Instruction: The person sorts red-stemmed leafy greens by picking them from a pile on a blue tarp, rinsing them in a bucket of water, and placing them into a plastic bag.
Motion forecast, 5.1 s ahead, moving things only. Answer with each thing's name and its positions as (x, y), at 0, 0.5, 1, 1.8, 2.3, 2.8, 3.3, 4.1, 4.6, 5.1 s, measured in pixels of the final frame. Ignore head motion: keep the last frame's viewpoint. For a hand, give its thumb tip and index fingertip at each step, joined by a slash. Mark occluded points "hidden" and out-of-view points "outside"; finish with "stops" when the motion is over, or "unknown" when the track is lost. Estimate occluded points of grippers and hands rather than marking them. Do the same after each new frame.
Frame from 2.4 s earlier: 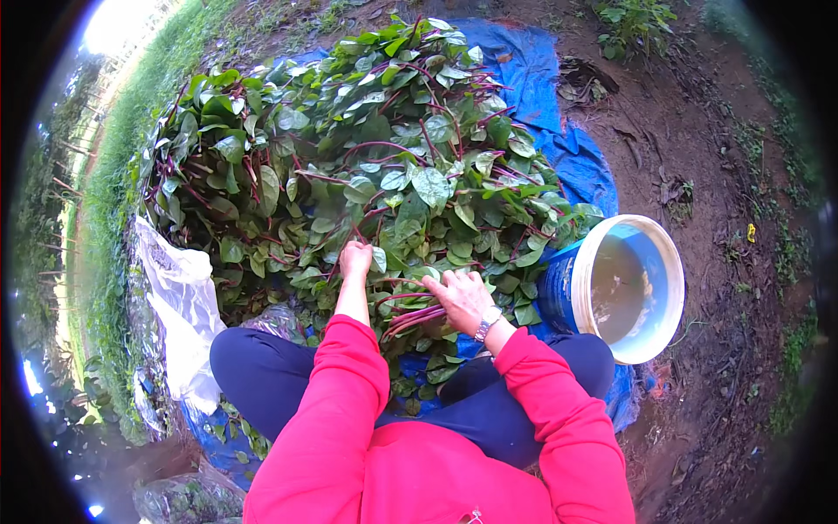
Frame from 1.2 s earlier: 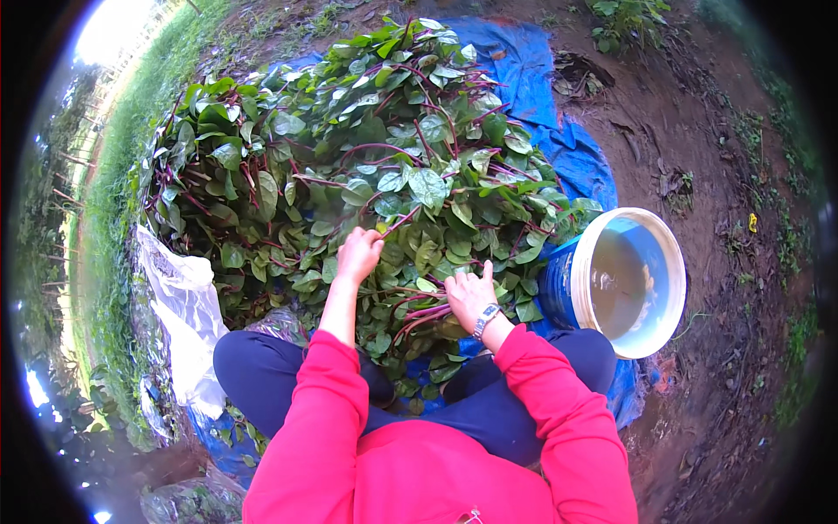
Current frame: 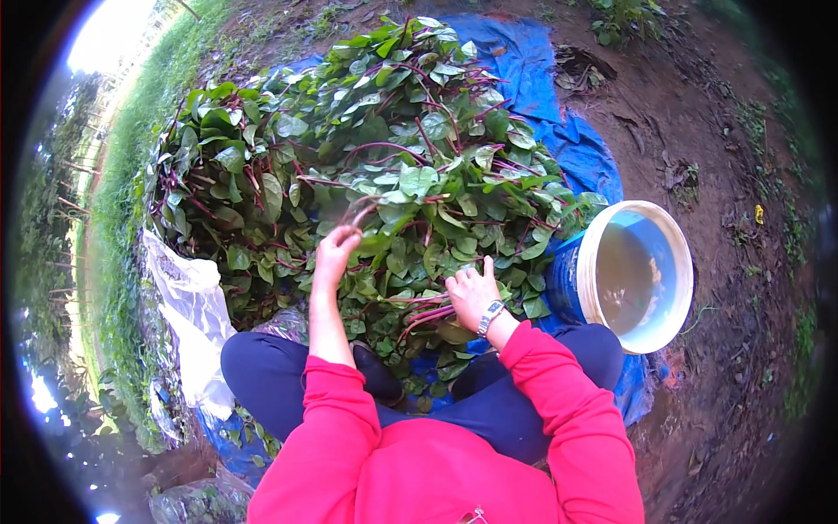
left hand: (358, 237)/(359, 232) (407, 232)/(402, 222) (400, 263)/(402, 258) (402, 208)/(407, 199) (432, 275)/(440, 262) (414, 221)/(414, 207) (428, 284)/(432, 278) (434, 264)/(432, 259) (422, 221)/(419, 209) (396, 246)/(398, 239)
right hand: (460, 298)/(455, 285) (451, 297)/(446, 287) (441, 287)/(436, 281) (449, 297)/(441, 277) (446, 286)/(440, 270) (451, 301)/(443, 278) (442, 287)/(435, 273) (449, 300)/(442, 279) stops

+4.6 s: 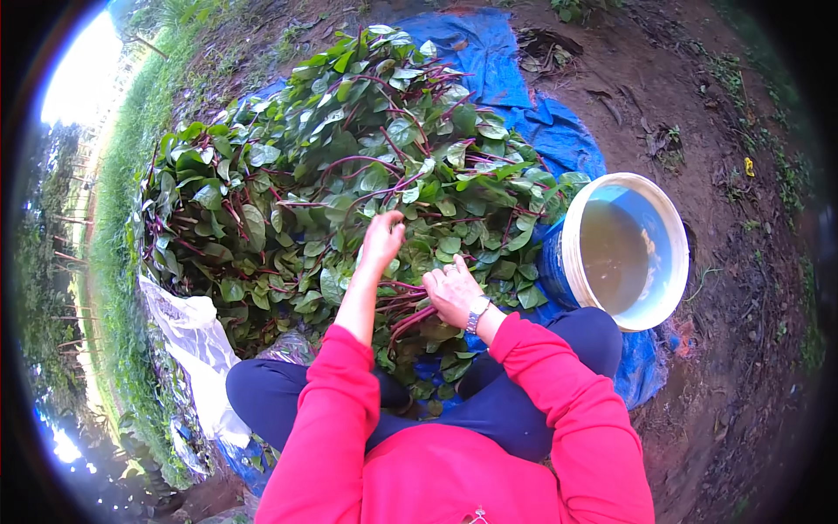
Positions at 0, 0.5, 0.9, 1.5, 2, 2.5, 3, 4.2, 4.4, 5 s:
left hand: (405, 228)/(401, 216) (384, 255)/(385, 249) (413, 282)/(415, 271) (400, 235)/(396, 228) (420, 280)/(422, 276) (387, 213)/(387, 211) (380, 253)/(388, 245) (398, 220)/(392, 214) (405, 232)/(402, 224) (403, 209)/(389, 203)
right hand: (439, 309)/(431, 282) (441, 307)/(433, 283) (433, 288)/(420, 270) (436, 311)/(429, 283) (445, 304)/(440, 282) (439, 309)/(432, 285) stops

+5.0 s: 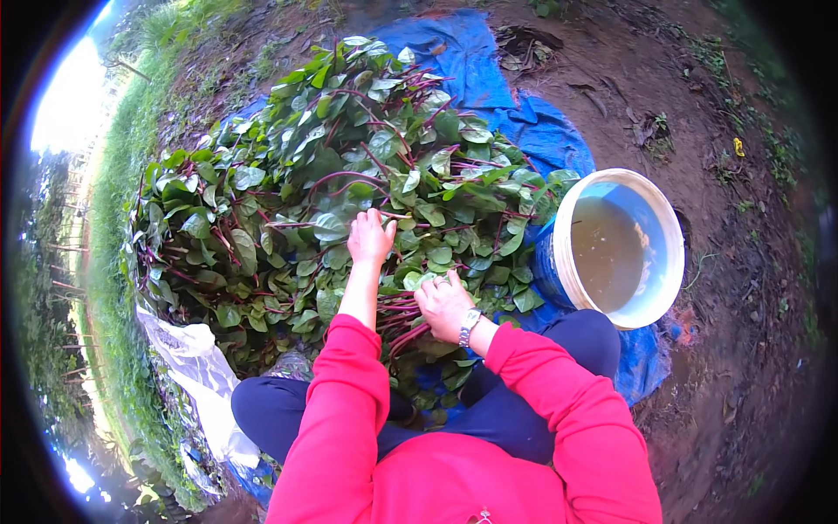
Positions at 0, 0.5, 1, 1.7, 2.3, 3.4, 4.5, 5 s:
bunch of red-stemmed leafy greens: (414, 317) (413, 318) (405, 332) (401, 336) (403, 330) (413, 324) (407, 336) (406, 337)
left hand: (390, 222)/(376, 216) (376, 225)/(378, 223) (386, 238)/(390, 222) (404, 302)/(407, 295) (379, 233)/(370, 234) (410, 282)/(411, 272) (363, 270)/(363, 256) (392, 319)/(402, 309)
right hand: (433, 318)/(425, 294) (429, 317)/(422, 298) (425, 332)/(413, 315) (421, 324)/(411, 307) (425, 330)/(413, 310) (433, 326)/(426, 304) (429, 332)/(418, 313) (430, 334)/(421, 313)

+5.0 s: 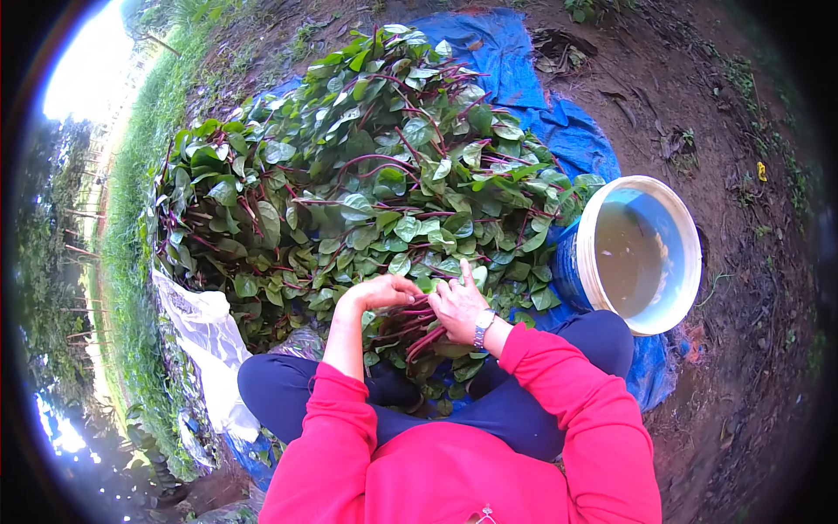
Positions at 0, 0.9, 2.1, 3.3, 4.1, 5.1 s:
left hand: (411, 303)/(422, 294) (429, 289)/(433, 280) (384, 264)/(385, 257) (404, 242)/(400, 234) (434, 294)/(445, 247) (363, 194)/(361, 190)

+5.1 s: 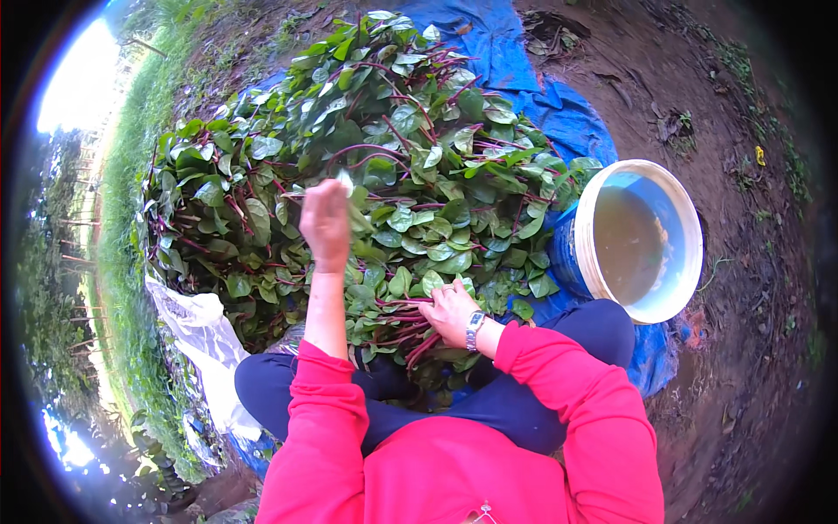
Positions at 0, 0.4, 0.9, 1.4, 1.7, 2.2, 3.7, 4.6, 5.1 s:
left hand: (346, 189)/(345, 185) (427, 290)/(434, 258) (396, 283)/(399, 275) (425, 290)/(434, 280) (424, 295)/(429, 283) (395, 276)/(397, 241) (350, 185)/(346, 183) (357, 208)/(346, 205) (355, 211)/(342, 202)
right hand: (442, 328)/(428, 306) (436, 318)/(428, 302) (437, 334)/(425, 317) (437, 330)/(426, 314) (438, 325)/(427, 307) (437, 332)/(428, 317) (437, 329)/(424, 312) (427, 316)/(421, 309) (431, 318)/(421, 309)

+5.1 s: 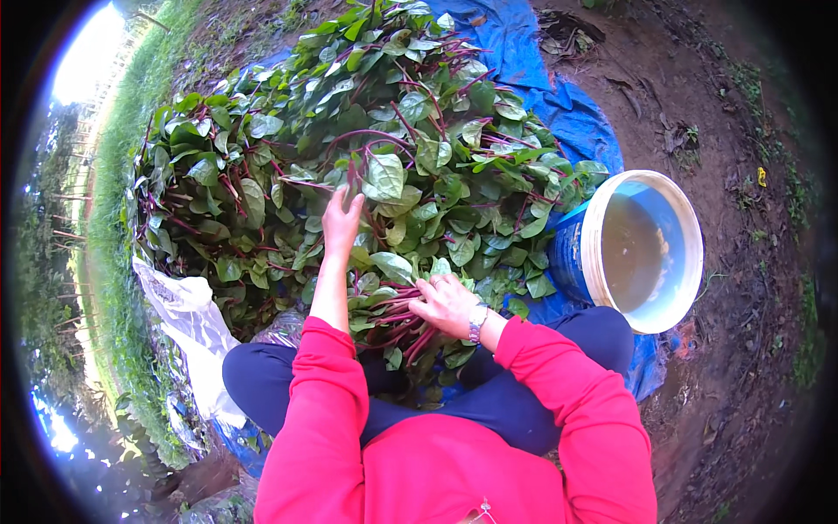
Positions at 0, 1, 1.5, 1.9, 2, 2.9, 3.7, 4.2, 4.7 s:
bunch of red-stemmed leafy greens: (412, 316) (410, 315) (409, 314) (410, 317) (409, 317) (411, 312) (412, 292) (412, 285) (416, 293)
left hand: (358, 198)/(345, 186) (366, 260)/(378, 253) (289, 218)/(284, 213) (422, 275)/(426, 267) (419, 275)/(425, 266) (319, 159)/(315, 148) (388, 305)/(376, 302) (383, 301)/(384, 300) (424, 290)/(424, 257)
right hand: (430, 313)/(420, 303) (438, 308)/(428, 297) (435, 306)/(428, 297) (435, 308)/(428, 300) (435, 307)/(427, 299) (436, 307)/(427, 298) (453, 283)/(441, 269) (451, 278)/(443, 263) (440, 286)/(432, 274)

